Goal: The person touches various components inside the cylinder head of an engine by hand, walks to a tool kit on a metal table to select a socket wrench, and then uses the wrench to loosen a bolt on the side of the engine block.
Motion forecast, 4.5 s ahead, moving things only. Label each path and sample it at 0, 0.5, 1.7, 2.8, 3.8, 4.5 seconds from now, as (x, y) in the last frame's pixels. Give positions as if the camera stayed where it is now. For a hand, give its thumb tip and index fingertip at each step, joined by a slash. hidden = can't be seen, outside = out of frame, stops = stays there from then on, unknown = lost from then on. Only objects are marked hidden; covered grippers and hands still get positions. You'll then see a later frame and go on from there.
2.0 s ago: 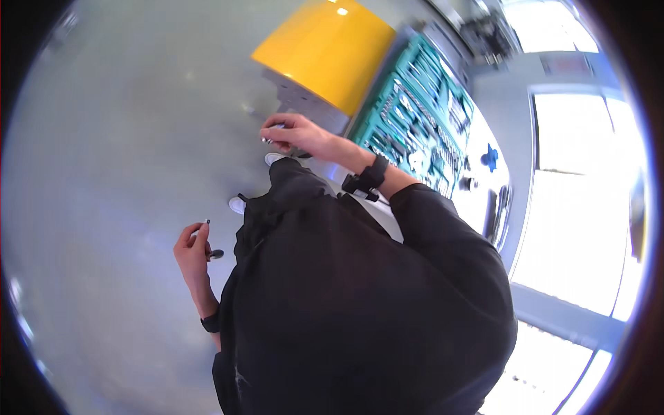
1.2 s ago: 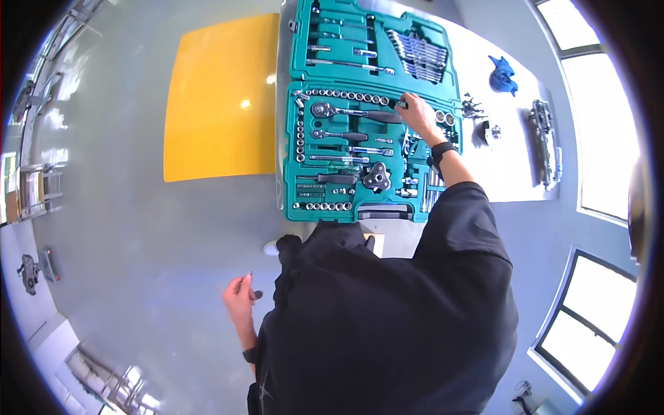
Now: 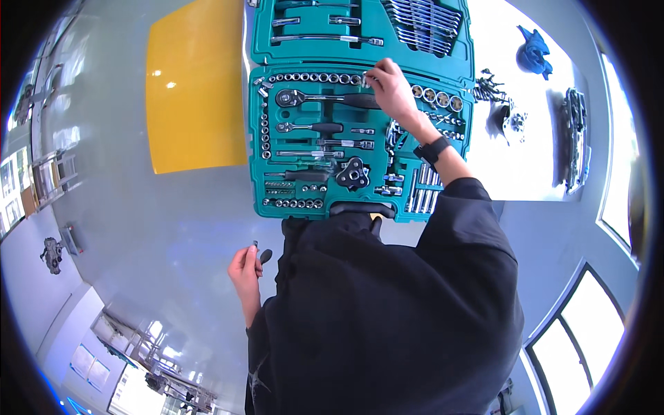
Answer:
ratchet wrench with black handle and extension: (261, 258) (255, 241) hidden hidden hidden (262, 388)
chrome socket: hidden (264, 194) (188, 319) (194, 342) (232, 381) (270, 398)
left hand: (252, 248)/(258, 252) (260, 235)/(259, 232) (197, 325)/(199, 321) (200, 348)/(204, 345) (234, 383)/(234, 378) (261, 383)/(264, 382)
right hand: (368, 79)/(368, 75) (269, 181)/(267, 186) (188, 320)/(189, 317) (198, 345)/(199, 343) (232, 382)/(233, 380) (269, 400)/(269, 397)

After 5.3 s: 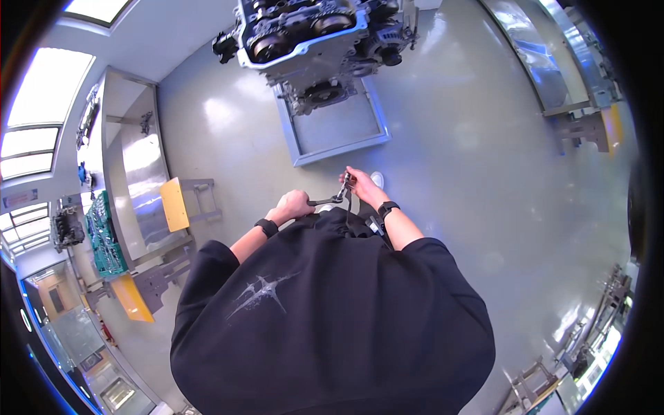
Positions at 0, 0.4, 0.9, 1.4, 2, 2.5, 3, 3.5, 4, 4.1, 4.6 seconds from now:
ratchet wrench with black handle and extension: (326, 201) (331, 165) (333, 132) (329, 127) (336, 126) (321, 128) (333, 129) (329, 131) (317, 132) (313, 131) (308, 132)
chrome socket: (349, 176) (337, 136) (345, 121) (330, 115) (325, 112) (318, 115) (319, 116) (321, 115) (323, 114) (323, 114) hidden
left hand: (313, 209)/(305, 207) (326, 169)/(315, 175) (334, 122)/(333, 124) (334, 117)/(332, 118) (337, 118)/(341, 113) (326, 120)/(331, 115) (343, 116)/(339, 112) (342, 118)/(338, 113) (321, 124)/(316, 121) (313, 124)/(308, 120) (303, 127)/(298, 125)
right hand: (349, 166)/(345, 172) (332, 141)/(330, 149) (339, 128)/(338, 132) (322, 122)/(320, 125) (324, 115)/(323, 120) (320, 117)/(315, 121) (318, 120)/(317, 124) (321, 117)/(319, 122) stops

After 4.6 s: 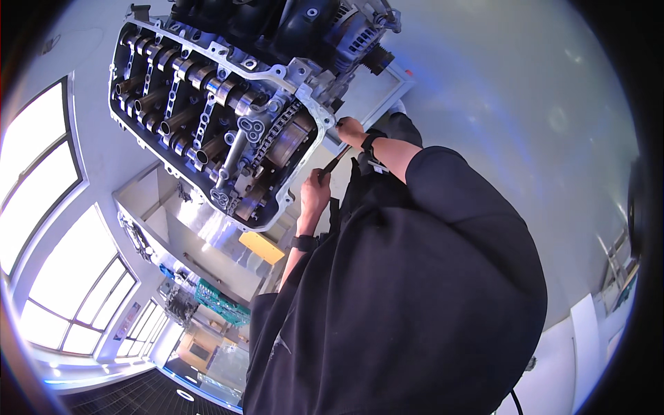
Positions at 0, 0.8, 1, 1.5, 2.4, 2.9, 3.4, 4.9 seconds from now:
ratchet wrench with black handle and extension: (335, 161) (350, 145) (354, 144) (344, 150) hidden hidden hidden hidden
left hand: (330, 173)/(323, 170) (347, 162)/(345, 161) (349, 157)/(346, 156) (347, 164)/(342, 160) (344, 170)/(341, 162) (357, 139)/(355, 135) (355, 151)/(359, 146) (367, 149)/(370, 149)
right hand: (336, 126)/(338, 128) (336, 129)/(341, 129) (335, 130)/(340, 131) (329, 138)/(334, 138) (329, 144)/(330, 148) (344, 131)/(347, 131) (356, 131)/(358, 129) (358, 138)/(365, 126)

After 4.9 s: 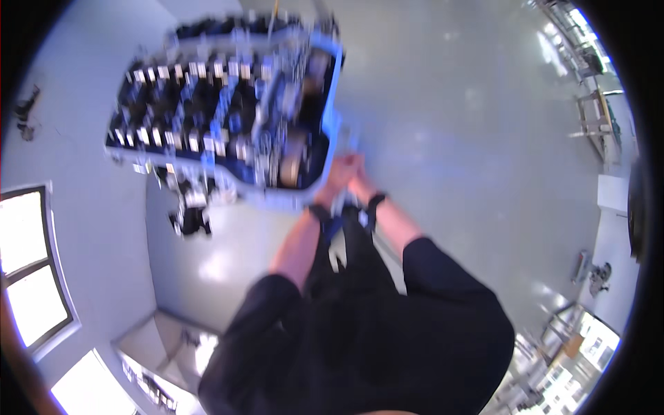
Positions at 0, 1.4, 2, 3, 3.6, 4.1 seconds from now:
left hand: (363, 159)/(365, 162) (362, 162)/(361, 168) (368, 161)/(364, 169) (353, 171)/(348, 176) (343, 175)/(339, 176) (333, 177)/(328, 175)
right hand: (348, 172)/(348, 161) (349, 166)/(345, 166) (356, 162)/(353, 158) (334, 175)/(335, 180) (405, 207)/(403, 210) (414, 230)/(409, 230)

